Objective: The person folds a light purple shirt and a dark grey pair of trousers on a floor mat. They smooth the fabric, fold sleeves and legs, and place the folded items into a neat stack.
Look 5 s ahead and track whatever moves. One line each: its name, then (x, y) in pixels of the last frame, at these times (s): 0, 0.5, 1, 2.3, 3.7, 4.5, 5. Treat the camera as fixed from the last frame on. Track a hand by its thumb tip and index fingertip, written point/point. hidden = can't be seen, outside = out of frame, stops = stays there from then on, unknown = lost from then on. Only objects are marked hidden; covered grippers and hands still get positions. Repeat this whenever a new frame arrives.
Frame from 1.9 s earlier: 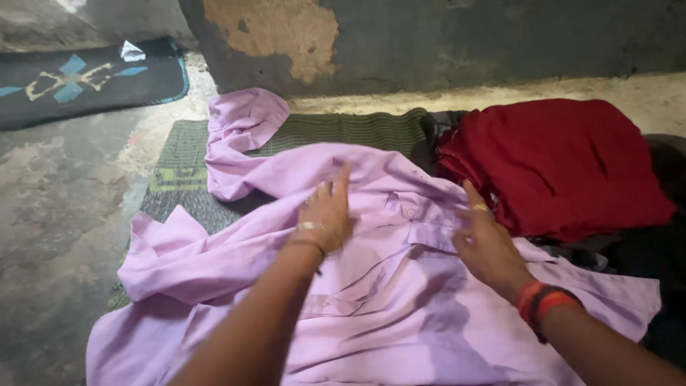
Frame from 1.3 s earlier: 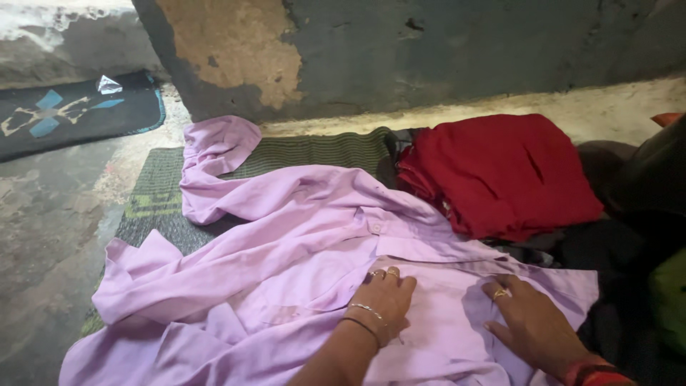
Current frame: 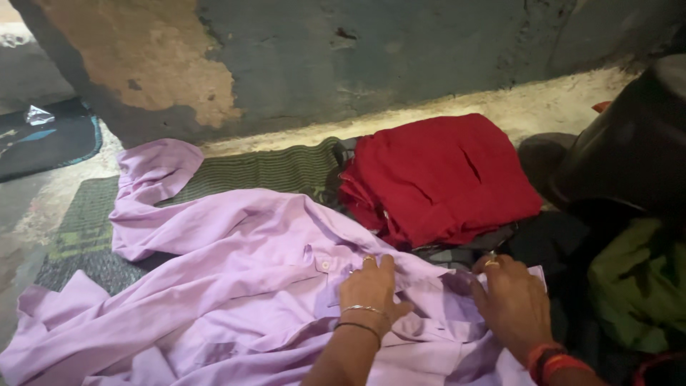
light purple shirt: (263, 316) (270, 313) (282, 313) (290, 338) (211, 355) (195, 340) (215, 319)
left hand: (401, 306)/(385, 272) (414, 297)/(403, 266) (414, 297)/(408, 262) (218, 371)/(256, 313) (10, 377)/(32, 360) (159, 301)/(165, 281) (203, 214)/(193, 207)
right hand: (472, 287)/(481, 272) (479, 304)/(483, 278) (551, 298)/(561, 295) (354, 331)/(341, 305) outside/(73, 381) (300, 273)/(319, 246) (324, 220)/(332, 214)

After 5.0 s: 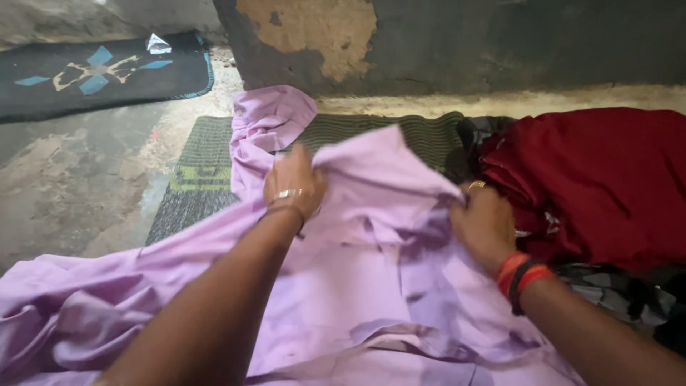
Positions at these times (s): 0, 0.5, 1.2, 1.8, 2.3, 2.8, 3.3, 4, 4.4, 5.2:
light purple shirt: (316, 284) (318, 272) (308, 277) (312, 276) (311, 291) (306, 299) (304, 295) (309, 290) (326, 275) (349, 284)
left hand: (317, 170)/(307, 162) (434, 324)/(426, 278) (454, 330)/(441, 321) (422, 326)/(428, 321) (399, 378)/(384, 374) outside (361, 375)/(336, 381) (485, 328)/(474, 327) (477, 282)/(467, 246) (469, 246)/(479, 239)
right hand: (451, 202)/(457, 197) (516, 257)/(509, 252) (617, 327)/(603, 322) outside/(586, 349) (615, 350)/(597, 329) (501, 299)/(475, 288) (536, 324)/(526, 289) (572, 324)/(591, 331) (568, 307)/(579, 299) (532, 331)/(531, 305)

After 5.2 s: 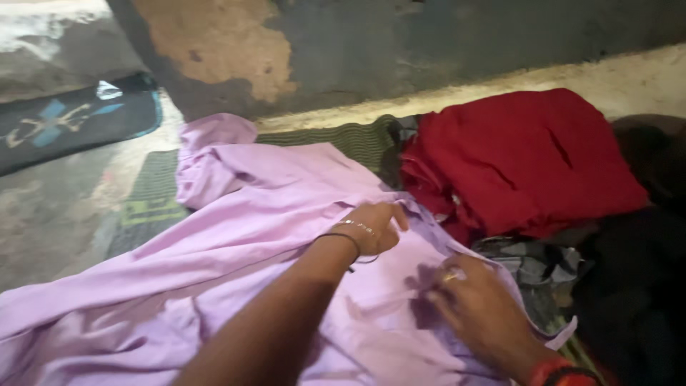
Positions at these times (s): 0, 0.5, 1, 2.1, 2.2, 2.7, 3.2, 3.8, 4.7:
light purple shirt: (279, 284) (260, 300) (257, 301) (267, 285) (260, 288) (233, 314) (228, 309) (242, 300) (235, 309)
left hand: (389, 235)/(399, 228) (272, 341)/(277, 315) (178, 371)/(181, 330) (86, 385)/(86, 382) (46, 381)/outside outside outside outside (95, 320)/(113, 301)
right hand: (431, 300)/(434, 278) (400, 334)/(403, 320) (359, 310)/(348, 290) outside/(248, 340) outside/(227, 345) outside/(204, 349) (380, 353)/(376, 310) (465, 299)/(472, 283) (353, 287)/(347, 272)

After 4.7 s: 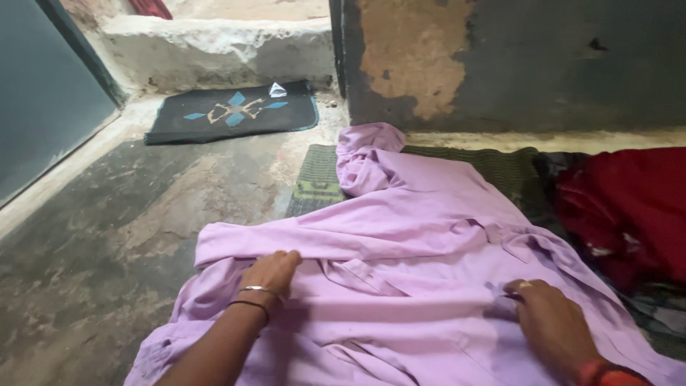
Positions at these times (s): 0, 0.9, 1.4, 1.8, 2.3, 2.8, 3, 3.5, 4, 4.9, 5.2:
light purple shirt: (397, 295) (390, 285) (390, 293) (387, 290) (394, 290) (376, 275) (382, 281) (386, 279) (383, 277) (386, 281) (386, 285)
left hand: (283, 271)/(294, 260) (250, 328)/(227, 331) (181, 254)/(177, 263) (156, 262)/(162, 278) (156, 262)/(163, 274) (261, 273)/(239, 257) (350, 314)/(348, 269) (352, 317)/(346, 267) (294, 314)/(287, 267) (355, 380)/(346, 374) outside
right hand: (518, 307)/(508, 292) (399, 306)/(408, 290) (486, 308)/(498, 295) (560, 332)/(576, 329) (600, 319)/(610, 335) (484, 318)/(494, 266) (448, 344)/(452, 294) (443, 313)/(445, 274) (492, 330)/(497, 287) outside outside

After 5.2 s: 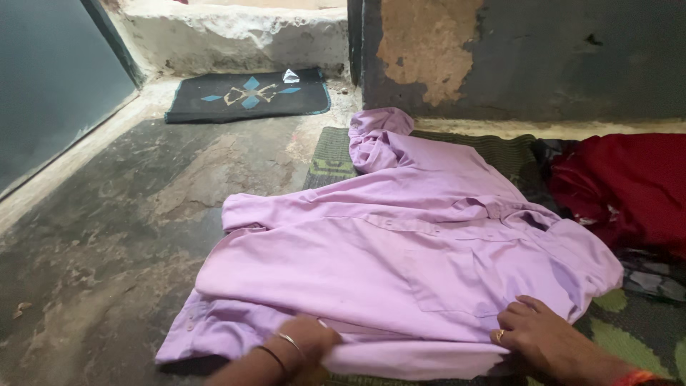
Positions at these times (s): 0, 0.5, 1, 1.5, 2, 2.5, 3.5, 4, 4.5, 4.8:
light purple shirt: (397, 252) (399, 249) (404, 254) (401, 252) (409, 268) (393, 271) (388, 239) (371, 238) (367, 245) (372, 244)
left hand: (325, 367)/(337, 351) (199, 286)/(195, 294) (234, 275)/(235, 255) (265, 304)/(288, 282) (265, 331)/(287, 325) (348, 268)/(347, 239) (239, 226)/(239, 215) (223, 185)/(217, 195) (202, 209)/(197, 212) (221, 185)/(214, 184)
right hand: (506, 355)/(498, 344) (536, 336)/(519, 324) (539, 280)/(546, 260) (549, 338)/(511, 287) (585, 352)/(567, 337) (454, 273)/(453, 239) (437, 228)/(445, 209) (365, 219)/(367, 195) (395, 219)/(396, 211) (419, 176)/(417, 177)

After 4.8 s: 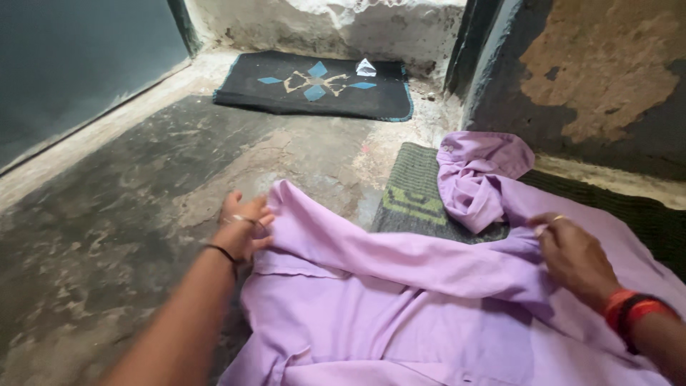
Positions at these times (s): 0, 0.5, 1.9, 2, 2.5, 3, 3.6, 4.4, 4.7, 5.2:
light purple shirt: (461, 327) (461, 325) (474, 328) (472, 333) (483, 337) (494, 349) (491, 343) (485, 340) (485, 341) (511, 347)
left hand: (267, 203)/(258, 197) (394, 254)/(391, 250) (449, 268)/(441, 242) (439, 255)/(429, 248) (439, 258)/(434, 260) outside outside/(682, 364) outside outside/(652, 357) (440, 305)/(423, 282)
right hand: (539, 237)/(531, 234) (530, 260)/(521, 254) (614, 321)/(622, 313) (637, 312)/(636, 312) outside outside outside outside outside outside

